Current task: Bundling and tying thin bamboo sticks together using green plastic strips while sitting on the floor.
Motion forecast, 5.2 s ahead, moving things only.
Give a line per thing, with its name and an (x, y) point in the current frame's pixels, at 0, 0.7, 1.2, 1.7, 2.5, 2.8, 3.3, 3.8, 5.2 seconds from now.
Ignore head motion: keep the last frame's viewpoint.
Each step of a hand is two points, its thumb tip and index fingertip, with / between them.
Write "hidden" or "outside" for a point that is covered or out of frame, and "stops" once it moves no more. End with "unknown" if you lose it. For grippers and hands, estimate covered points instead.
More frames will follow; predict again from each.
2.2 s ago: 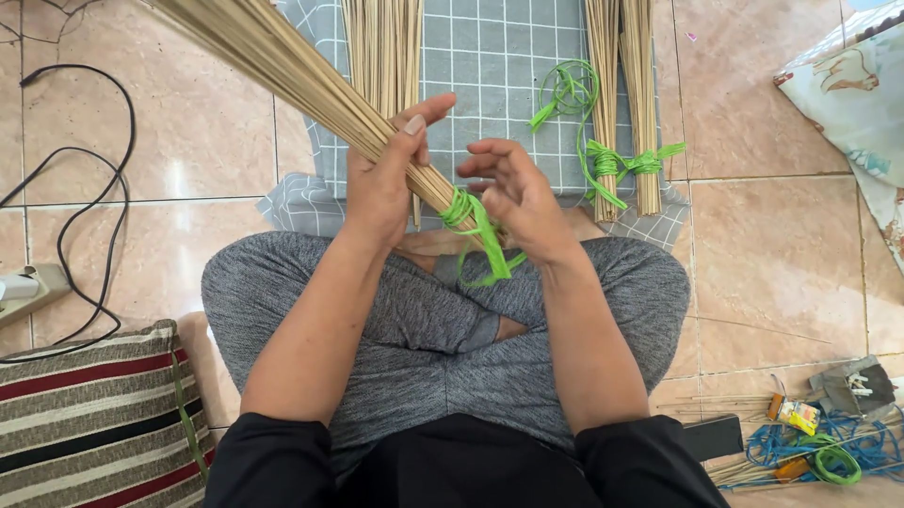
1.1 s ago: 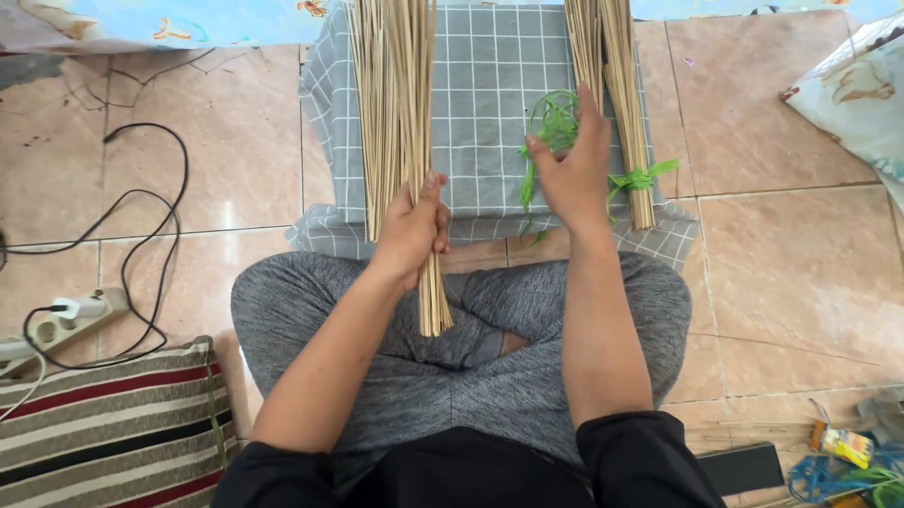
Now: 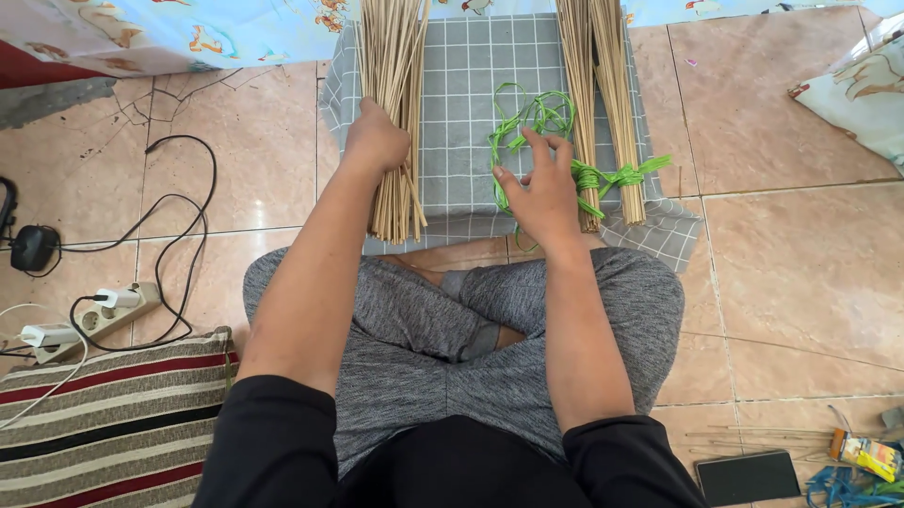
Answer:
bundle of thin bamboo sticks: (613, 85) (613, 85) (613, 85) (611, 97) (663, 82) (602, 94) (371, 128) (390, 124) (399, 125)
green plastic strip: (630, 175) (630, 175) (630, 175) (632, 166) (664, 148) (608, 166) (438, 213) (442, 216) (438, 233)
left hand: (394, 136)/(371, 115) (416, 140)/(379, 108) (403, 140)/(387, 135) (375, 137)/(361, 121) (363, 128)/(362, 116) (372, 126)/(371, 115) (411, 142)/(423, 147) (404, 146)/(423, 160) (410, 148)/(431, 167)
right hand: (500, 169)/(526, 136) (495, 176)/(519, 133) (492, 174)/(513, 136) (622, 144)/(642, 123) (676, 151)/(664, 127) (597, 181)/(607, 143) (436, 209)/(462, 155) (451, 206)/(451, 207) (465, 213)/(472, 242)

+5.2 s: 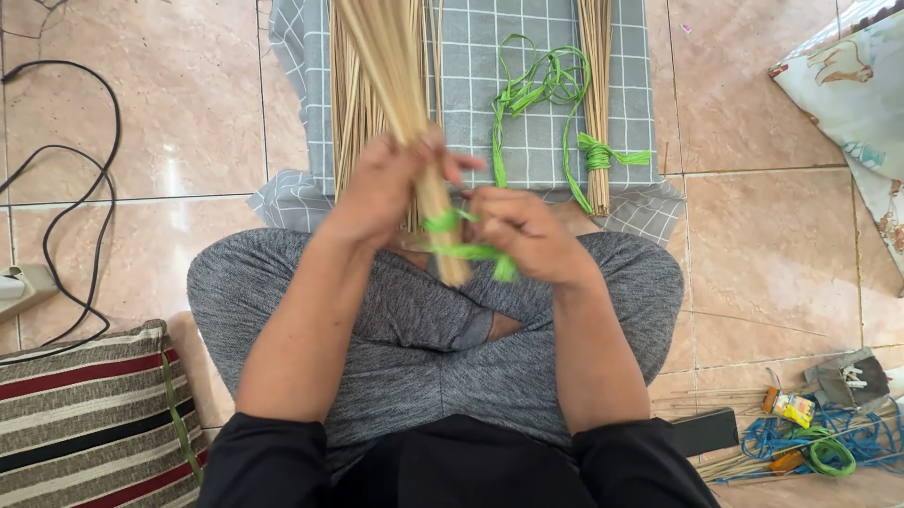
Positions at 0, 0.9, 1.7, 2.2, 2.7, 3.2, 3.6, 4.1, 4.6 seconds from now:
bundle of thin bamboo sticks: (400, 87) (364, 82) (218, 63) (426, 102) (380, 45) (396, 36) hidden hidden hidden
bundle of thin bamboo sticks: (596, 82) (596, 82) (596, 82) (596, 82) (596, 82) (596, 82) (596, 82) (596, 82) (586, 65)
green plastic strip: (452, 233) (471, 213) (542, 233) (526, 70) stops
left hand: (426, 128)/(448, 153) (426, 125)/(449, 136) (312, 99)/(354, 108) (444, 167)/(449, 186) (386, 102)/(356, 74) (398, 93)/(357, 50) (415, 92)/(386, 84) (376, 96)/(366, 60) (386, 91)/(354, 52)
right hand: (493, 215)/(489, 243) (475, 198)/(487, 139) (519, 219)/(514, 206) (528, 131)/(576, 84) (534, 140)/(566, 105) (529, 150)/(564, 111) (525, 153)/(557, 113) (566, 144)/(583, 112) (585, 161)/(614, 126)

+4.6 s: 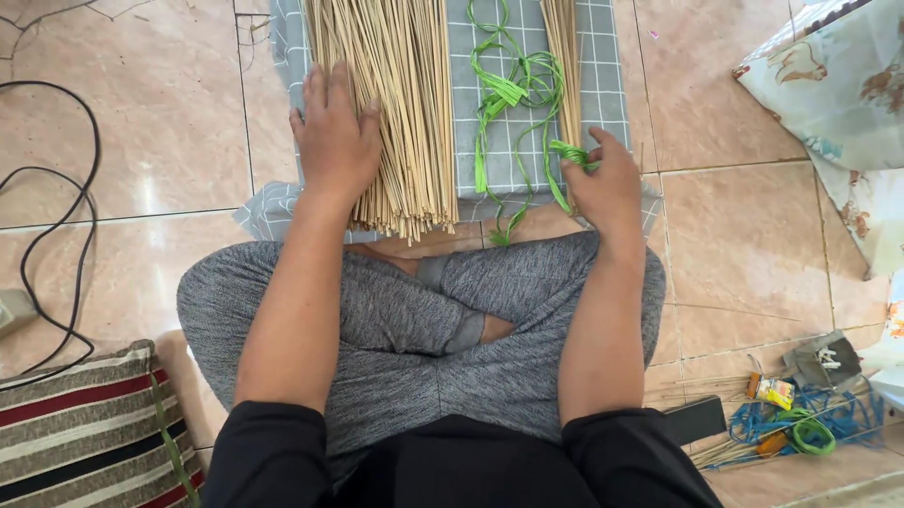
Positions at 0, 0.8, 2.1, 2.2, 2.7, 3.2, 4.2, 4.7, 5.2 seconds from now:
bundle of thin bamboo sticks: (565, 73) (621, 86) (383, 87) (384, 89) (339, 95) (375, 100) (331, 95) (242, 83) (320, 96)
green plastic strip: (575, 157) (623, 164) (443, 213) (442, 211) (395, 204) (451, 227) (451, 207) (502, 209) (649, 126)
left hand: (372, 104)/(340, 67) (361, 78)/(339, 45) (421, 131)/(443, 128) (422, 131)/(443, 134) (369, 92)/(391, 106) (409, 126)/(425, 159) (375, 106)/(401, 137) (295, 83)/(334, 108) (358, 111)/(373, 131)
right hand: (568, 166)/(594, 131) (634, 164)/(633, 125) (453, 211)/(451, 200) (451, 205)/(444, 194) (589, 166)/(547, 197) (523, 134)/(445, 159) (479, 205)/(485, 115) (510, 200)/(503, 162) (673, 109)/(672, 106)

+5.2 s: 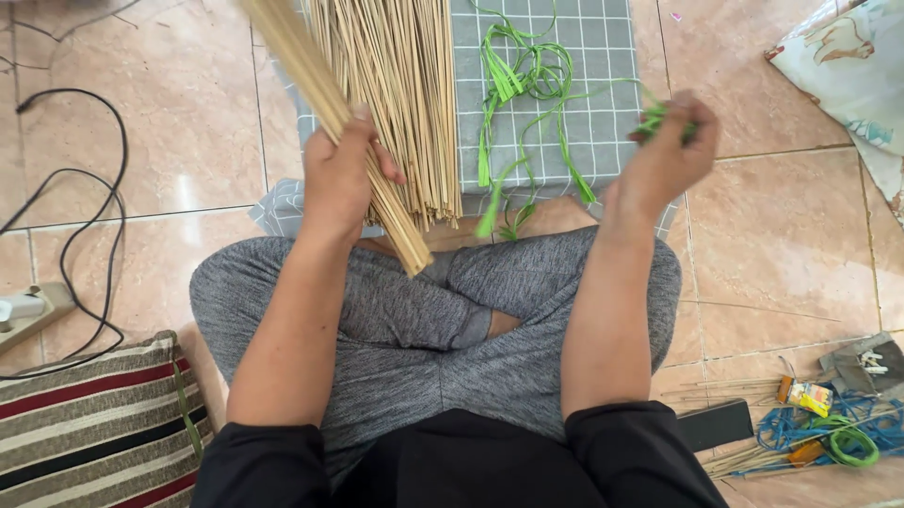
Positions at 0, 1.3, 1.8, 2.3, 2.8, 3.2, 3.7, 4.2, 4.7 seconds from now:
bundle of thin bamboo sticks: (325, 99) (372, 44) hidden hidden hidden hidden hidden hidden hidden
green plastic strip: (658, 121) (543, 121) stops
left hand: (359, 110)/(374, 130) (399, 90)/(366, 78) (392, 90)/(355, 100) (351, 104)/(331, 95) (220, 145)/(263, 148) (306, 328)/(302, 271) (307, 313)/(295, 255) (294, 301)/(259, 237) (295, 303)/(261, 239)
right hand: (677, 101)/(676, 98) (547, 150)/(562, 122) (541, 145)/(556, 117) (548, 135)/(557, 113) (592, 146)/(596, 139) (599, 282)/(611, 254) (610, 264)/(614, 243) (616, 251)/(619, 234) (613, 245)/(617, 228)

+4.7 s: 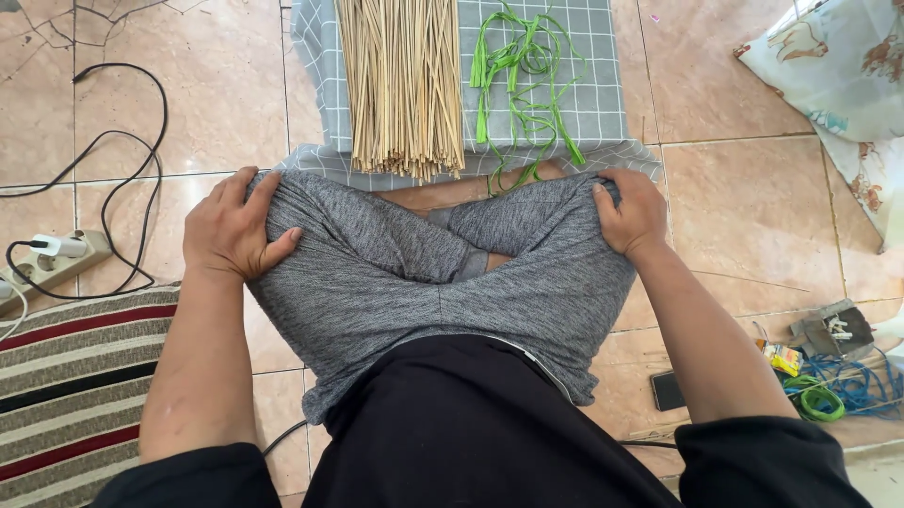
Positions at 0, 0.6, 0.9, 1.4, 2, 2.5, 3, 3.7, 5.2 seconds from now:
bundle of thin bamboo sticks: hidden hidden hidden hidden hidden hidden hidden (407, 60) outside
left hand: (303, 231)/(275, 171) (312, 136)/(242, 96) (324, 137)/(256, 85) (323, 141)/(254, 85) (316, 143)/(245, 87) (358, 115)/(333, 101) (419, 75)/(387, 48) (418, 49)/(386, 28) (506, 135)/(499, 128)
right hand: (597, 189)/(601, 177) (570, 174)/(602, 116) (561, 159)/(608, 110) (560, 163)/(608, 115) (567, 162)/(609, 116) (604, 178)/(621, 165) (603, 182)/(612, 168) (599, 182)/(606, 173) outside

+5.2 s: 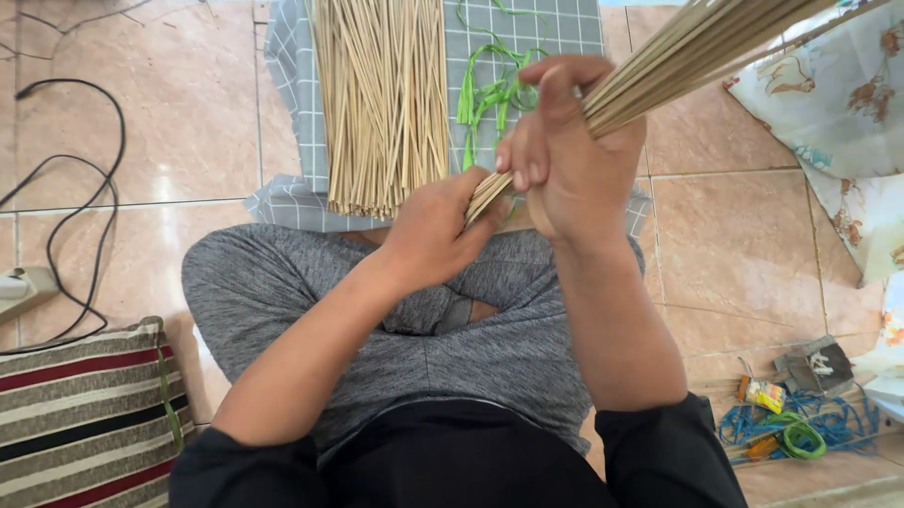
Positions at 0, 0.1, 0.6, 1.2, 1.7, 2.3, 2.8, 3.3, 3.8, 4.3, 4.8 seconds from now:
bundle of thin bamboo sticks: (664, 71) (644, 71) (776, 72) (752, 74) (757, 75) (759, 93) (727, 55) (742, 44) (672, 57) (642, 62) (658, 70)
small bunch of bamboo sticks: hidden hidden hidden hidden (395, 72) (400, 65) (517, 16) (669, 60) (612, 48) hidden hidden
left hand: (496, 207)/(489, 197) (497, 199)/(496, 191) (457, 155)/(453, 115) (395, 107)/(387, 116) (400, 100)/(396, 111) (398, 113)/(410, 118) (483, 125)/(490, 159) (532, 167)/(523, 163) (528, 157)/(525, 137) (541, 154)/(545, 150) (522, 189)/(520, 161)
right hand: (551, 92)/(527, 81) (543, 105)/(541, 46) (710, 38)/(715, 42) (671, 73)/(665, 78) (674, 77)/(664, 85) (699, 82)/(688, 88) (622, 91)/(585, 91) (597, 91)/(566, 125) (566, 103)/(537, 106) (563, 107)/(537, 94) (529, 126)/(558, 84)

